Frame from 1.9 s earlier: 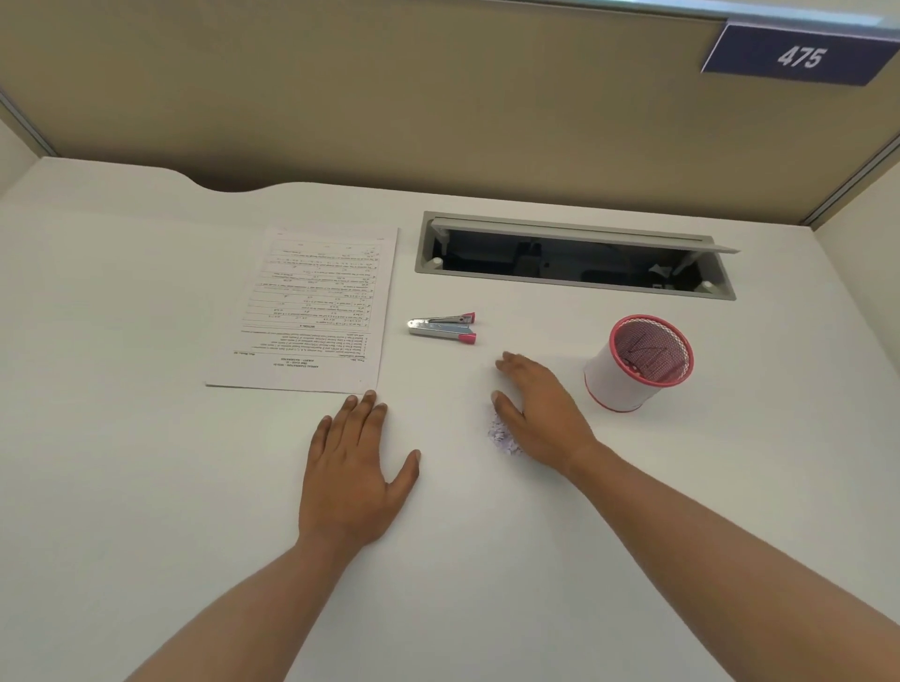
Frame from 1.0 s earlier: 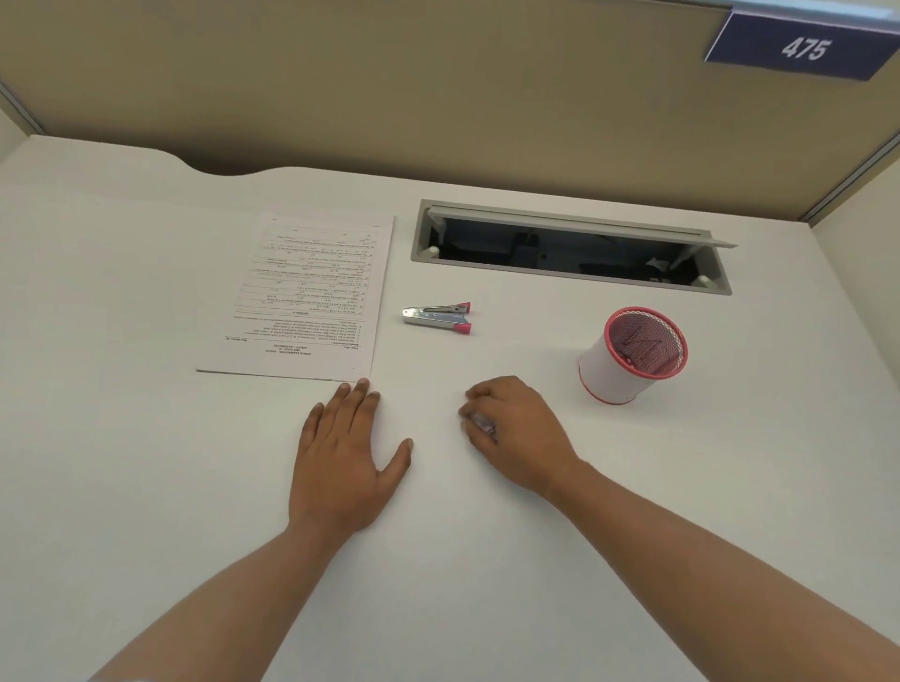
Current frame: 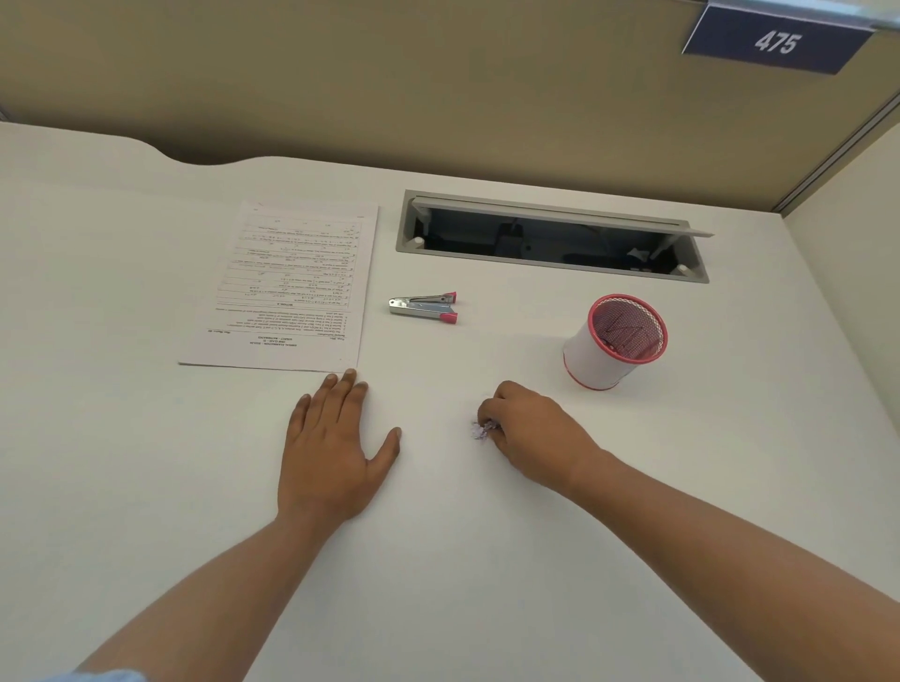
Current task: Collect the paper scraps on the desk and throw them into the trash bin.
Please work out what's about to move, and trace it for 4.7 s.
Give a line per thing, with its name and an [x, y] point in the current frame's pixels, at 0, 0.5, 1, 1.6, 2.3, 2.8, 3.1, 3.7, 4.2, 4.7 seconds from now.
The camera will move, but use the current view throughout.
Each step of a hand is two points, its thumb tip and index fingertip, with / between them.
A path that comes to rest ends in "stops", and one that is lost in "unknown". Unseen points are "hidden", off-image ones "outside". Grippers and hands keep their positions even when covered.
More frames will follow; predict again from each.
small white and purple paper scraps: [482, 429] [488, 428] [549, 363] [616, 334] [495, 431] [495, 431] [495, 431] [495, 431] [495, 431] [475, 424]
right hand: [493, 421]/[483, 420] [505, 418]/[499, 416] [546, 361]/[546, 357] [625, 320]/[618, 317] [645, 325]/[611, 318] [647, 326]/[620, 322] [637, 334]/[627, 331] [620, 305]/[607, 296] [481, 461]/[515, 395] [458, 412]/[465, 383]

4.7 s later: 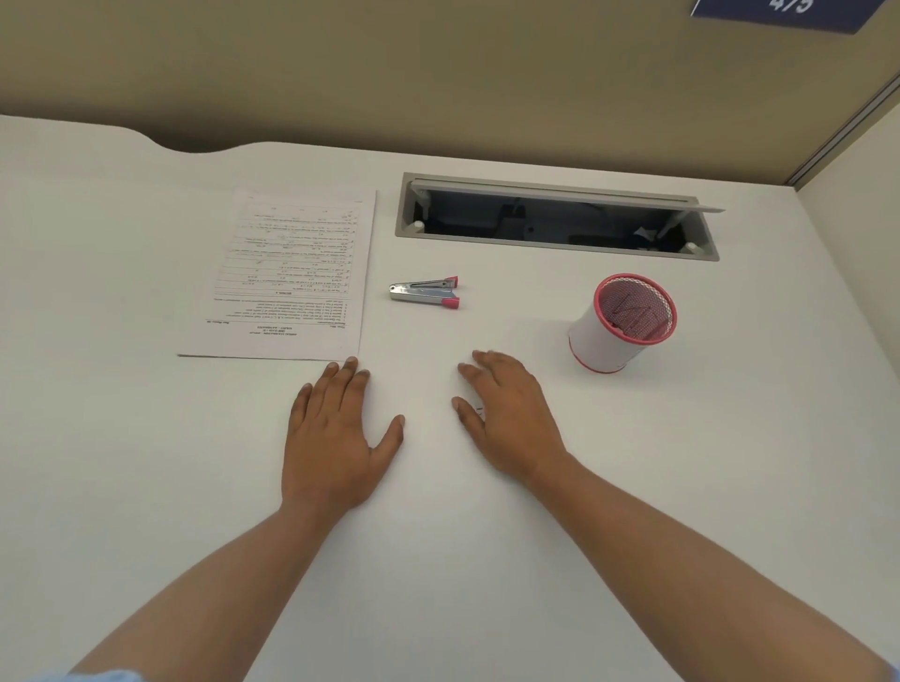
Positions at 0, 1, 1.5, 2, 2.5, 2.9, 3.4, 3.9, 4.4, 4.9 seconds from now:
small white and purple paper scraps: [480, 411] [500, 426] [510, 433] [511, 436] [520, 435] [512, 438] stops
right hand: [462, 398]/[469, 368] [499, 423]/[476, 404] [535, 403]/[511, 367] [507, 439]/[493, 424] [530, 430]/[528, 405] [515, 439]/[506, 437] [518, 446]/[507, 443] [542, 392]/[546, 385] [647, 290]/[642, 288] [653, 294]/[623, 297]

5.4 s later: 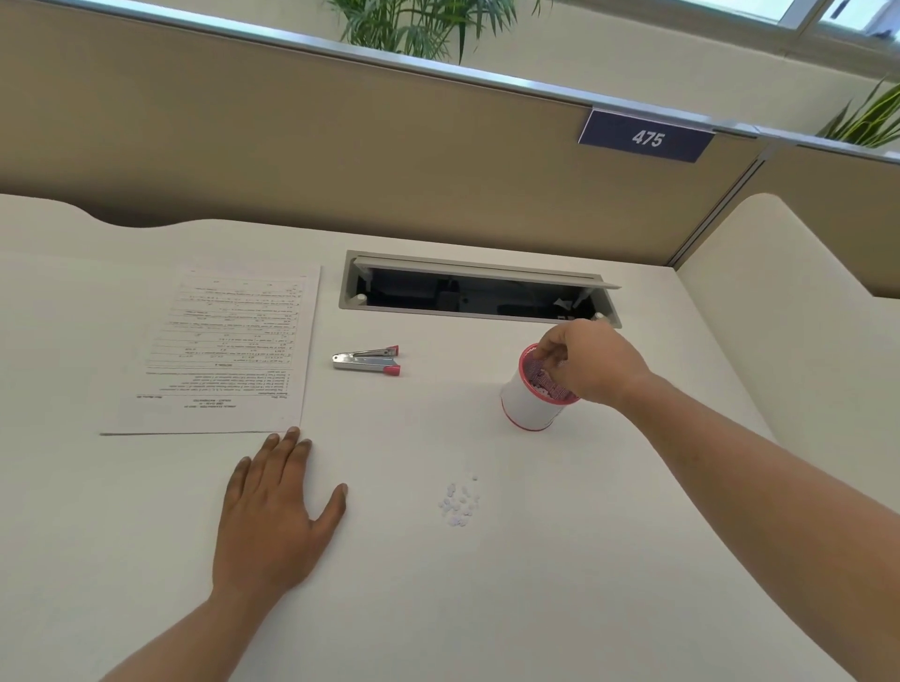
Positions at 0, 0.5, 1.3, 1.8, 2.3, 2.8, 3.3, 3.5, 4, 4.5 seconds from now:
right hand: [560, 360]/[538, 357] [560, 370]/[537, 356] [479, 501]/[464, 502] [442, 514]/[444, 517] [468, 530]/[472, 492] [455, 513]/[452, 495] [474, 524]/[455, 524] [465, 529]/[452, 522] [485, 481]/[486, 473] [559, 363]/[551, 365]

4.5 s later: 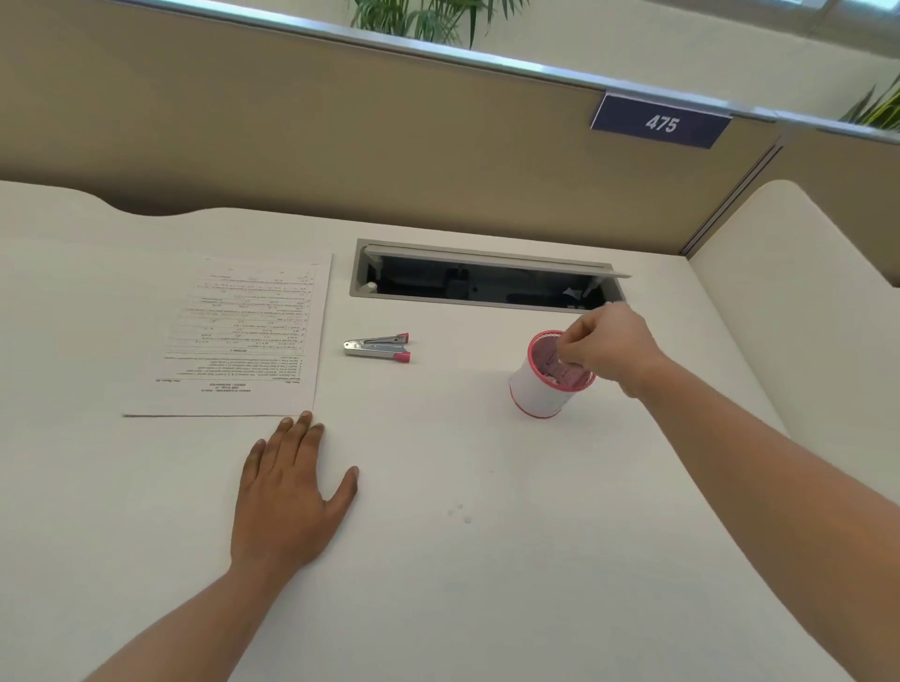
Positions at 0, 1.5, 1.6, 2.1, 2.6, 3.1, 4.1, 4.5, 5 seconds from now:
right hand: [568, 350]/[560, 352] [492, 499]/[476, 498] [485, 514]/[461, 512] [494, 521]/[462, 511] [465, 508]/[456, 511] [484, 515]/[470, 525] [510, 436]/[512, 434] [568, 344]/[560, 343] [568, 341]/[551, 339]

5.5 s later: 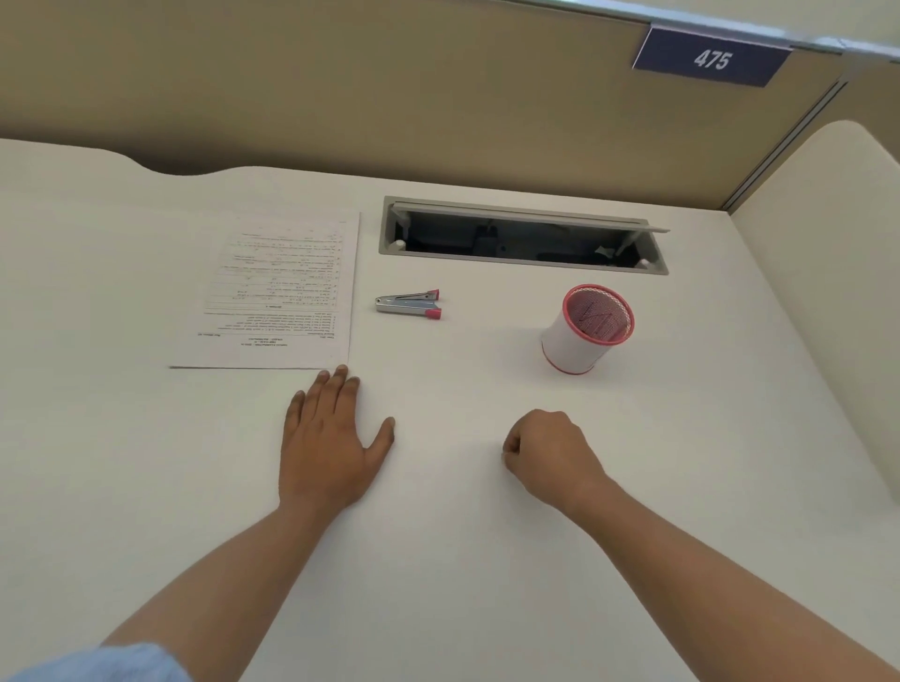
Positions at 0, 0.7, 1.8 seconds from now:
right hand: [517, 452]/[514, 460] [505, 447]/[511, 443] [612, 305]/[596, 308]

